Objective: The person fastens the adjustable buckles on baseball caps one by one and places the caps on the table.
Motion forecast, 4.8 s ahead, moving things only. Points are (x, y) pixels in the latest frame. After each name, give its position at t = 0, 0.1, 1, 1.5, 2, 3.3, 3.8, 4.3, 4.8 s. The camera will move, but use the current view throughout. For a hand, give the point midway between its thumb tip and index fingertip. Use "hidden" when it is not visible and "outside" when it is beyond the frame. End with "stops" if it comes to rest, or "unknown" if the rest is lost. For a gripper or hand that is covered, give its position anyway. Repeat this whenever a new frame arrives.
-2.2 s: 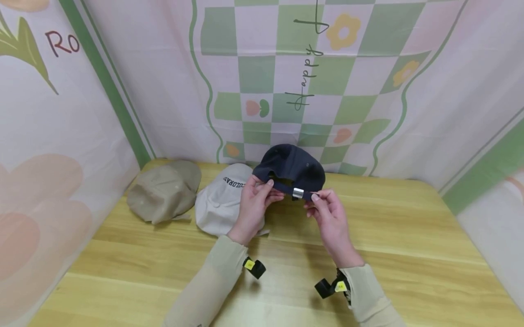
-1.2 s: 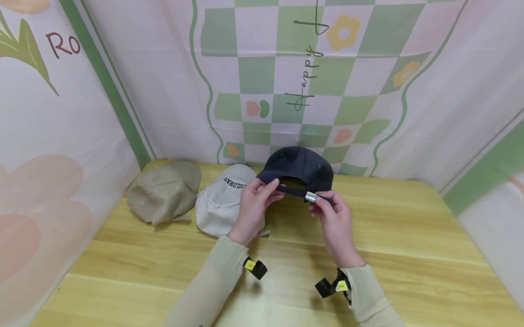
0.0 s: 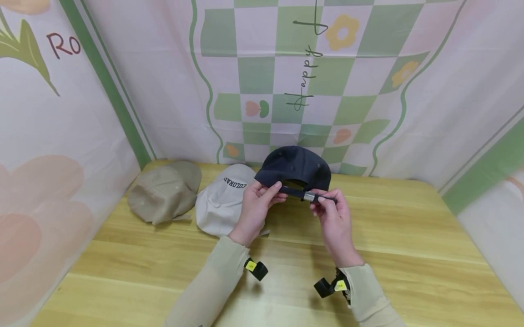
navy baseball cap: (294, 170) (294, 170) (294, 170) (296, 170) (296, 171) (295, 183) (303, 190) (305, 194) (304, 200)
left hand: (291, 184) (291, 184) (291, 183) (296, 186) (295, 188) (274, 173) (282, 178) (286, 181) (286, 184)
right hand: (333, 197) (334, 197) (304, 203) (319, 193) (322, 192) (344, 187) (350, 180) (347, 179) (344, 186)

